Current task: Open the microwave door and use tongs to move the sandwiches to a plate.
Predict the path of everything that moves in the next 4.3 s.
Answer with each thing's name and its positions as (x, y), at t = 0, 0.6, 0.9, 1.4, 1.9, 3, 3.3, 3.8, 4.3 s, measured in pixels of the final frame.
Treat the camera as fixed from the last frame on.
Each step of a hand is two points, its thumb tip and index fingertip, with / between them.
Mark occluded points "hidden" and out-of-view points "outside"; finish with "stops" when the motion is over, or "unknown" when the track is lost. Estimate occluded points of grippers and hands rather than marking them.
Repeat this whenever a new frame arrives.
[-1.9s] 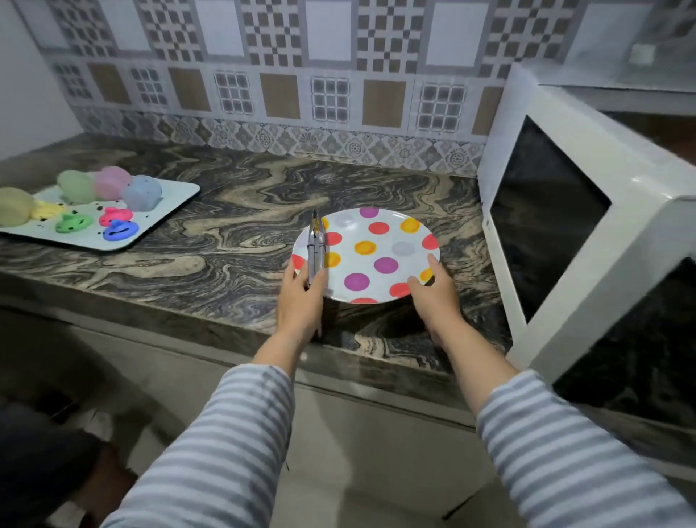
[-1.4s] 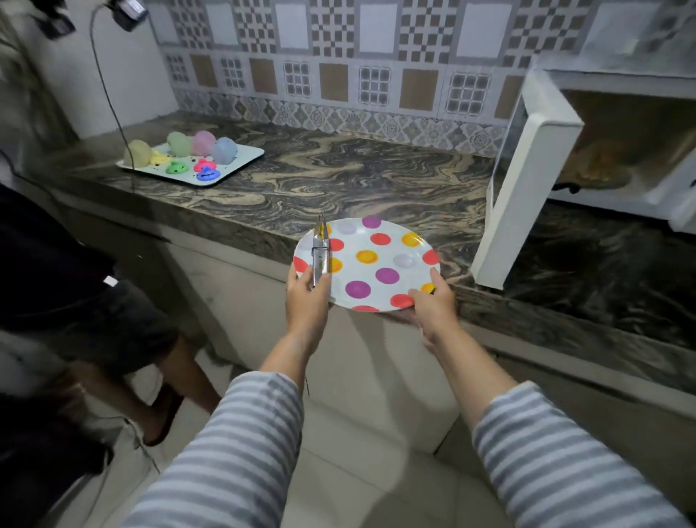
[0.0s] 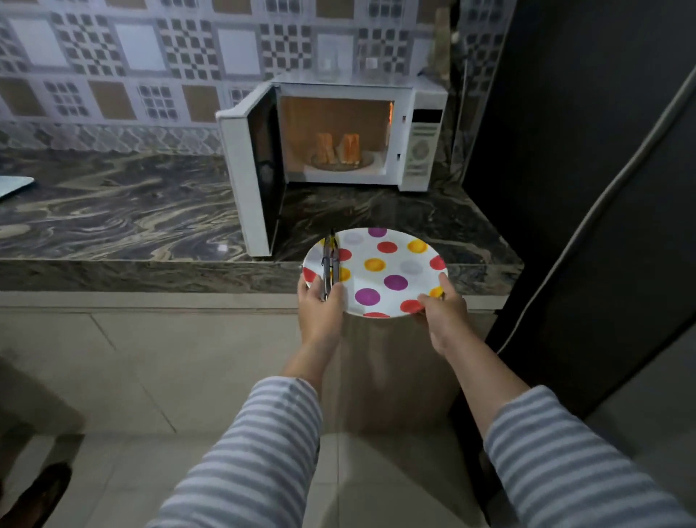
polka dot plate: (375, 272) (372, 219) (370, 215) (374, 215) stops
metal tongs: (329, 265) (340, 206) (340, 206) (356, 202) (360, 200) (364, 194) (372, 209) (380, 211) (371, 216)
left hand: (341, 282)/(339, 273) (351, 212)/(344, 214) (347, 216)/(341, 217) (351, 215)/(350, 227) (344, 205)/(336, 216) (349, 209)/(333, 182) (362, 210)/(364, 188) (358, 211)/(361, 206) (363, 213)/(361, 199)
right hand: (419, 297)/(438, 272) (409, 228)/(412, 220) (404, 218)/(406, 211) (405, 218)/(408, 217) (388, 213)/(390, 209) (368, 200)/(371, 194) (374, 213)/(376, 198) (402, 217)/(396, 208) (384, 220)/(380, 221)

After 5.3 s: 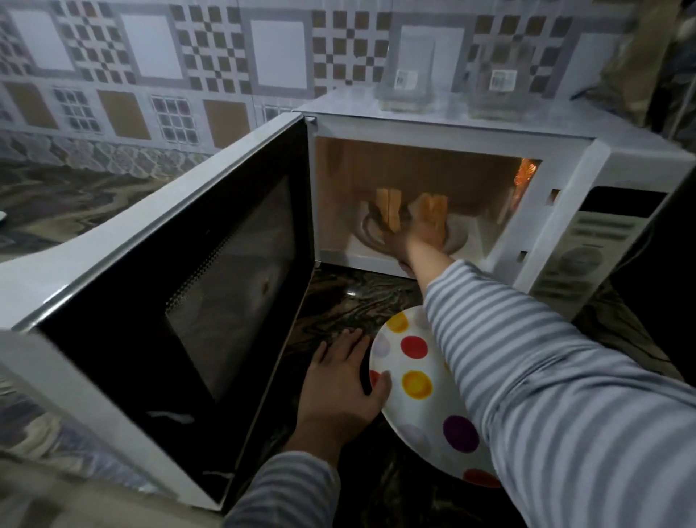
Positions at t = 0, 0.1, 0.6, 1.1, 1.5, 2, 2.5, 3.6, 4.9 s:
metal tongs: (386, 231) (389, 225) (430, 256) (473, 418) (468, 425) (460, 249) (425, 233) (531, 393) outside
triangular sandwich: (388, 208) (390, 208) (421, 235) (451, 370) stops
triangular sandwich: (434, 209) (434, 209) (434, 209) (434, 209) (434, 209) (434, 209) (433, 216) (516, 348) (508, 366)
left hand: (387, 375)/(371, 327) (386, 374)/(370, 329) (389, 374)/(370, 328) (388, 380)/(369, 334) (386, 380)/(369, 333) (390, 379)/(371, 328) (387, 376)/(371, 326) (391, 383)/(369, 333) outside/(573, 457)
right hand: (391, 224)/(407, 219) (394, 226)/(404, 227) (433, 270)/(443, 288) (482, 451)/(500, 425) (477, 461)/(505, 430) (461, 270)/(482, 287) (435, 247)/(444, 253) (543, 424)/(554, 412) outside

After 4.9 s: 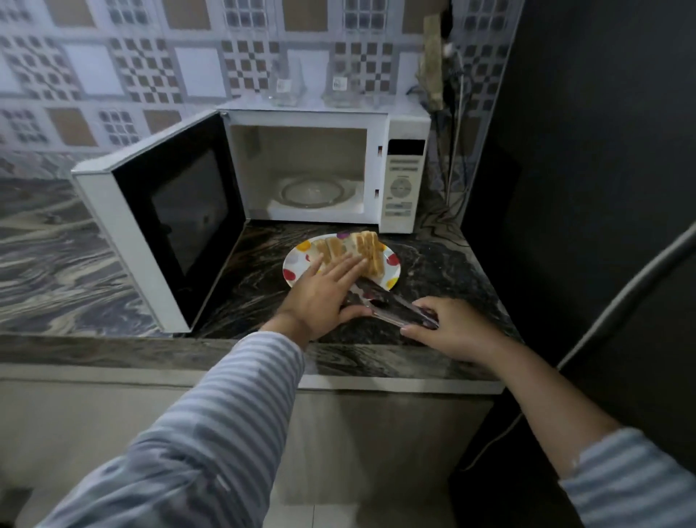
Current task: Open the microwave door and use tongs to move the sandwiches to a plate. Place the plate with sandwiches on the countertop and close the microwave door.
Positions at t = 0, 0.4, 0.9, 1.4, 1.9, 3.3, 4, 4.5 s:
polka dot plate: (341, 265) (341, 265) (341, 265) (341, 265) (341, 265) (337, 273) (314, 387) (169, 520)
metal tongs: (389, 305) (357, 323) (339, 293) (316, 281) (307, 270) (312, 279) (274, 405) outside
triangular sandwich: (329, 251) (329, 251) (329, 251) (329, 251) (329, 251) (327, 262) (294, 369) (140, 503)
triangular sandwich: (368, 251) (368, 251) (368, 251) (368, 251) (368, 251) (364, 258) (346, 359) (212, 472)
left hand: (375, 307)/(364, 257) (347, 328)/(351, 305) (307, 303)/(308, 290) (297, 282)/(303, 268) (294, 274)/(280, 257) (307, 267)/(288, 256) (264, 389)/(230, 361) outside/(35, 515)
right hand: (397, 328)/(404, 313) (361, 337)/(360, 324) (362, 307)/(374, 304) (318, 289)/(322, 276) (311, 284)/(323, 285) (391, 271)/(394, 261) (377, 383)/(378, 348) (256, 492)/(265, 427)

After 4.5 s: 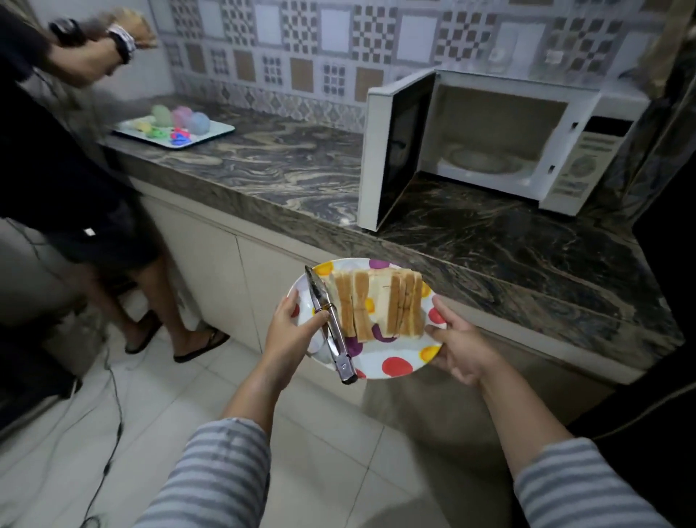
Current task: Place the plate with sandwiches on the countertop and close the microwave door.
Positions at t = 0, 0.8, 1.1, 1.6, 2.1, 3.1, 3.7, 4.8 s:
polka dot plate: (368, 319) (255, 229) (285, 192) (320, 186) (332, 189) stops
metal tongs: (331, 324) (209, 221) (244, 179) (287, 169) (302, 172) (296, 174) hidden hidden
triangular sandwich: (352, 304) (230, 208) (263, 169) (301, 161) (313, 161) (304, 158) stops
triangular sandwich: (399, 303) (271, 210) (298, 173) (329, 170) (341, 174) stops
white microwave door: (400, 142) (400, 142) (400, 142) (400, 142) (400, 142) (400, 142) (394, 132) (442, 156)
left hand: (327, 310)/(302, 284) (203, 210)/(189, 194) (241, 168)/(230, 158) (284, 160)/(277, 155) (297, 163)/(292, 161) (288, 160)/(289, 161) (329, 141)/(329, 123) (440, 170)/(450, 117)
right hand: (421, 327)/(428, 299) (283, 229)/(296, 208) (306, 190)/(321, 175) (333, 179)/(347, 171) (340, 177)/(357, 170) (333, 180)/(350, 173) (330, 136)/(337, 112) (455, 142)/(465, 91)

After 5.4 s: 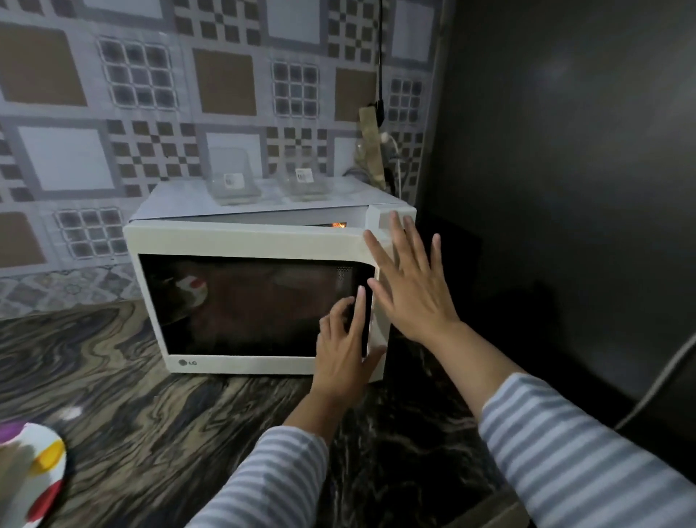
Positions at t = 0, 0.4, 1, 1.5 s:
white microwave door: (256, 303) (244, 295) (251, 285) (258, 284)
left hand: (386, 346)/(359, 284) (375, 305)/(366, 261) (369, 300)/(363, 250) (370, 299)/(360, 246)
right hand: (372, 279)/(370, 227) (378, 262)/(381, 219) (368, 280)/(374, 215) (366, 276)/(370, 215)

